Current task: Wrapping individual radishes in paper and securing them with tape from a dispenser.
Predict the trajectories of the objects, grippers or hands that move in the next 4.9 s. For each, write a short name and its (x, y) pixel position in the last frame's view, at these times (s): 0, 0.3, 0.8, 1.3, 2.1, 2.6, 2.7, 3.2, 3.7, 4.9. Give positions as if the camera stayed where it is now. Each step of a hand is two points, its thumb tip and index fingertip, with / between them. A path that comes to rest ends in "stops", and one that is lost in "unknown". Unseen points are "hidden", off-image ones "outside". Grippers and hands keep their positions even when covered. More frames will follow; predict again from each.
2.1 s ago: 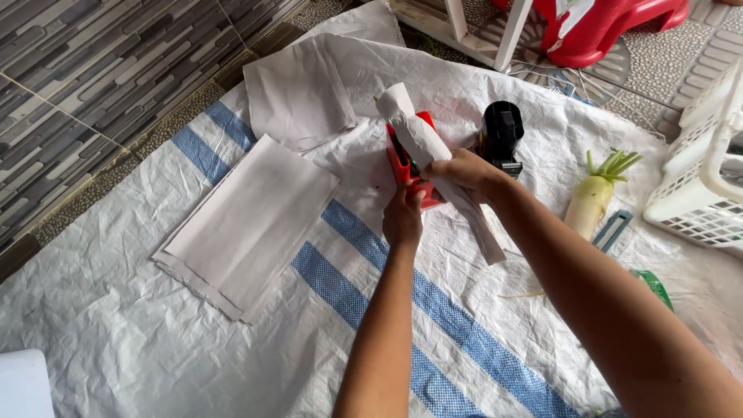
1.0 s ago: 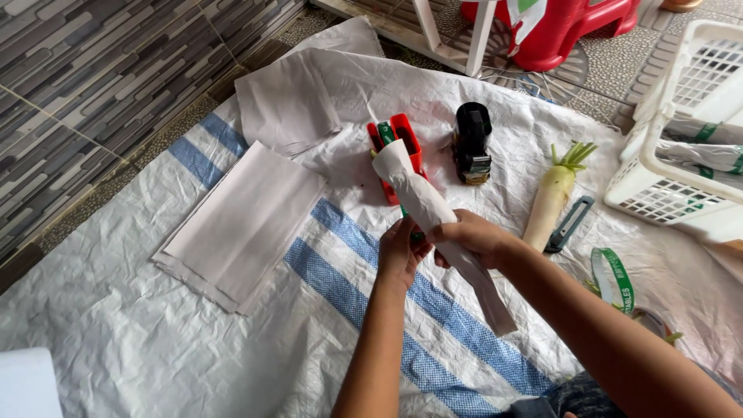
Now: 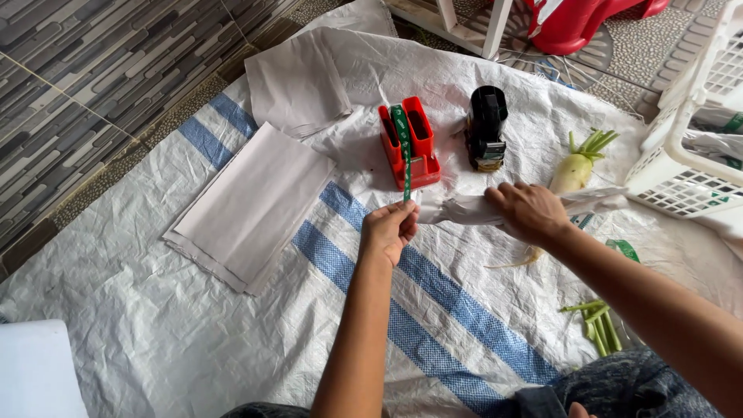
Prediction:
paper-wrapped radish: (511, 209) (486, 196) (467, 190) (462, 190) (467, 196) (483, 206) (486, 207) (488, 208) (496, 236) (517, 313)
green printed tape strip: (407, 183) (414, 179) (414, 189) (413, 192) (419, 191) (428, 198) (430, 199) (430, 200) (419, 217) (500, 321)
left hand: (410, 202)/(409, 205) (417, 204)/(415, 202) (418, 209)/(411, 209) (419, 221)/(410, 213) (382, 204)/(383, 199) (424, 163)/(416, 173) (426, 163)/(416, 171) (423, 168)/(418, 170) (423, 188)/(404, 208) (442, 364)/(443, 372)
right hand: (502, 222)/(498, 197) (474, 214)/(470, 187) (454, 208)/(451, 181) (449, 206)/(447, 179) (460, 214)/(456, 188) (475, 222)/(465, 197) (476, 224)/(467, 200) (477, 225)/(468, 201) (483, 247)/(474, 227) (521, 379)/(516, 336)

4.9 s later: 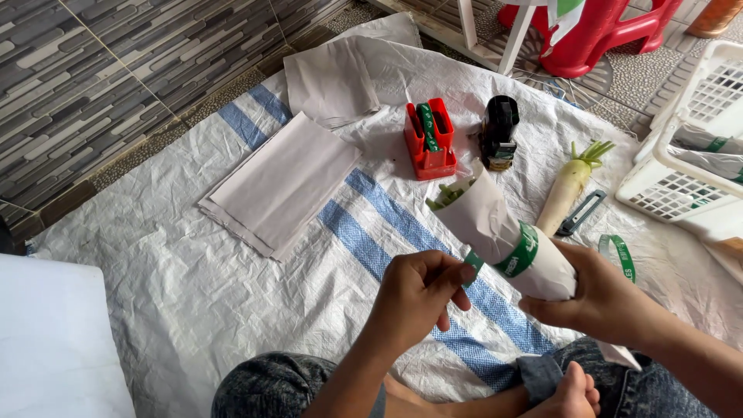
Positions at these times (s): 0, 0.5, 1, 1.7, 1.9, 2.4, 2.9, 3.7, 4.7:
paper-wrapped radish: (528, 258) (488, 258) (471, 245) (478, 319) (460, 312) (524, 202) (481, 226) (485, 162) (476, 182)
green printed tape strip: (517, 253) (478, 249) (466, 240) (500, 213) (510, 204) (540, 180) (500, 207) (516, 185) (516, 222)
left hand: (474, 271)/(470, 286) (462, 267)/(457, 287) (440, 239)/(449, 269) (490, 376)/(455, 221) (486, 319)/(487, 288) (473, 270)/(427, 214) (464, 285)/(433, 273) (397, 192)/(393, 194) (430, 164)/(421, 157)
right hand: (530, 311)/(525, 279) (487, 306)/(484, 282) (467, 295)/(466, 260) (461, 305)/(468, 275) (447, 307)/(456, 272) (514, 220)/(487, 206) (494, 278)/(489, 268) (466, 169)/(474, 166) (476, 183)/(473, 194)

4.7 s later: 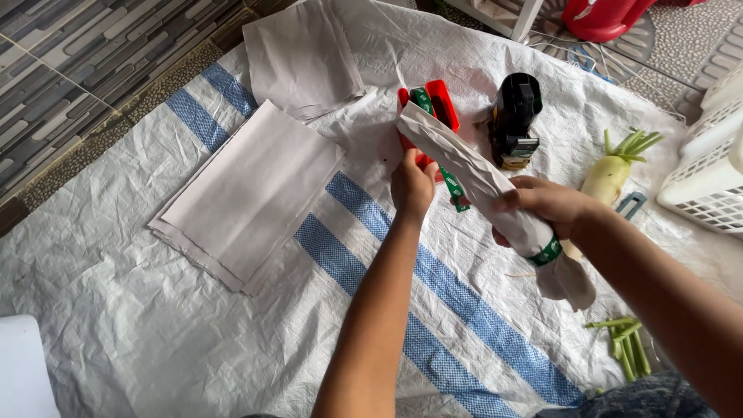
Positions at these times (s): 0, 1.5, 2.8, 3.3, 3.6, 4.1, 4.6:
paper-wrapped radish: (493, 197) (488, 189) (490, 181) (500, 203) (504, 207) (514, 217) (565, 322)
green printed tape strip: (546, 252) (539, 194) (548, 187) (564, 206) (561, 209) (566, 223) hidden
green printed tape strip: (453, 188) (439, 171) (442, 167) (453, 183) (452, 190) (451, 199) (469, 318)
left hand: (432, 161)/(421, 151) (446, 197)/(440, 197) (436, 181)/(427, 175) (398, 151)/(401, 153) (449, 158)/(442, 164) (452, 169)/(445, 177) (479, 297)/(478, 265)
right hand: (494, 202)/(488, 209) (476, 192)/(484, 191) (480, 192)/(489, 195) (497, 217)/(506, 217) (499, 219)/(505, 218) (502, 230)/(499, 221) (549, 361)/(528, 288)

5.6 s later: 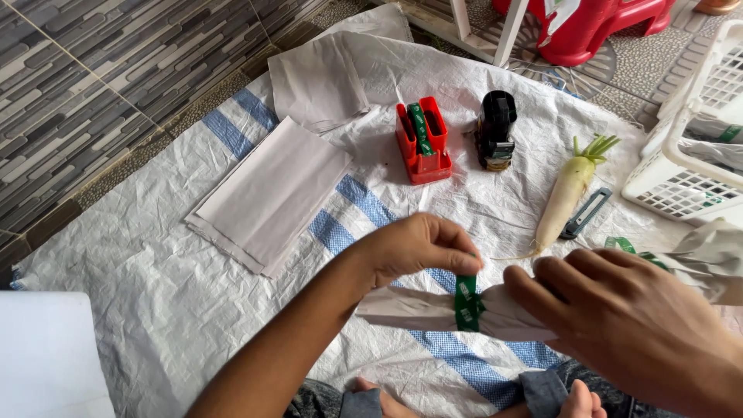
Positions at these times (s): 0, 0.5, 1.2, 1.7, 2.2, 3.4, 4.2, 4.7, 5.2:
paper-wrapped radish: (546, 302) (565, 298) (552, 293) (509, 290) (496, 287) (552, 305) (524, 279) (579, 276) (673, 263)
green printed tape strip: hidden hidden hidden hidden (533, 377) (560, 229) (515, 281) (565, 285) (695, 259)
green printed tape strip: (467, 302) (480, 302) (506, 295) (479, 269) hidden (571, 330) hidden hidden hidden
left hand: (472, 273)/(476, 265) (468, 286)/(485, 281) (505, 337)/(518, 351) (469, 272)/(489, 304) (497, 251)/(509, 266) (634, 359)/(620, 294) (451, 287)/(478, 265) (496, 299)/(492, 315) (666, 302)/(658, 260)
right hand: (548, 340)/(516, 272) (555, 341)/(526, 269) (568, 344)/(553, 277) (498, 328)/(511, 275) (479, 324)/(483, 297) (543, 300)/(567, 272) (606, 325)/(589, 245) (597, 271)/(595, 251) outside

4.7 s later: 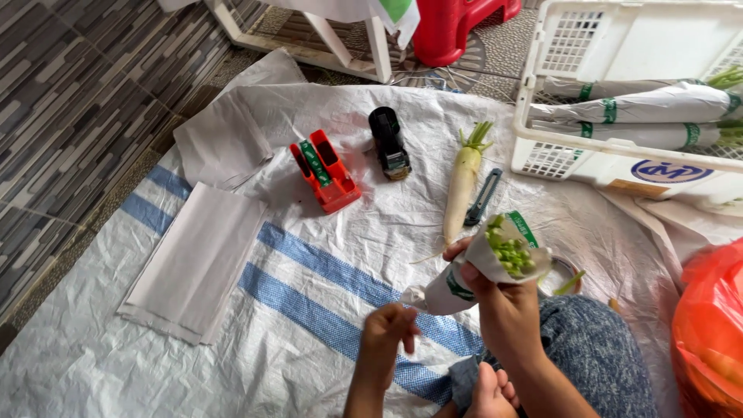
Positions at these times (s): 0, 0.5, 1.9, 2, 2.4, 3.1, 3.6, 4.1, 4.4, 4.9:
paper-wrapped radish: (476, 269) (553, 233) (625, 147) stops
unwrapped white radish with green stalks: (462, 192) (462, 192) (462, 192) (461, 192) (458, 193) (463, 268) (434, 317) (414, 318) (412, 326) (416, 320)
green printed tape strip: (459, 283) (564, 227) (695, 146) (695, 146) (695, 146) (695, 146) hidden hidden hidden hidden
left hand: (414, 310)/(416, 326) (540, 278)/(529, 238) (626, 117)/(639, 102) (570, 102)/(567, 104) (469, 213)/(441, 190) (463, 288)/(455, 261) (426, 312)/(386, 274) (441, 317)/(388, 279) (443, 320)/(394, 285) (446, 317)/(397, 287)
right hand: (466, 269)/(463, 250) (645, 221)/(610, 194) (563, 233)/(550, 216) (574, 233)/(566, 216) (584, 224)/(577, 210) (472, 247)/(432, 248) (459, 298)/(409, 286) (434, 284)/(403, 288) (435, 286)/(419, 284) (423, 287)/(436, 299)

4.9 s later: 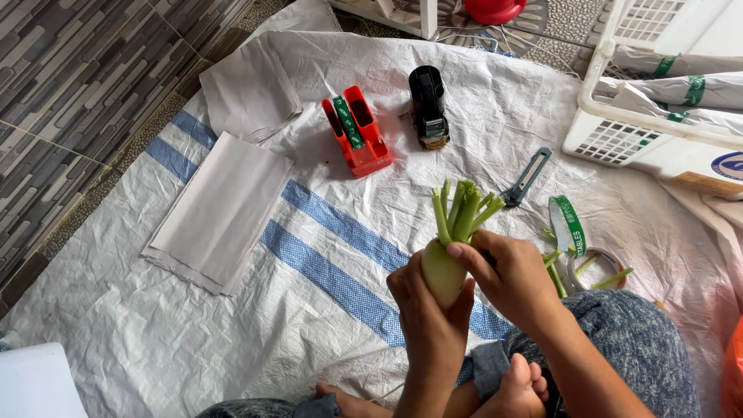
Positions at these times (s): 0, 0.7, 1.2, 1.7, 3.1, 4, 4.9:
unwrapped white radish with green stalks: (445, 284) (447, 294) (453, 279) (442, 278) (464, 323) (449, 320) (478, 245)
left hand: (475, 285)/(428, 250) (477, 283)/(442, 251) (474, 283)/(435, 236) (467, 281)/(447, 236) (468, 303)/(475, 260) (421, 285)/(470, 261) (322, 233)/(323, 237)
right hand: (455, 253)/(466, 267) (537, 217)/(524, 221) (511, 234)/(514, 201) (489, 257)/(504, 251) (495, 264)/(488, 248) (539, 226)/(533, 226) (480, 268)/(459, 246)

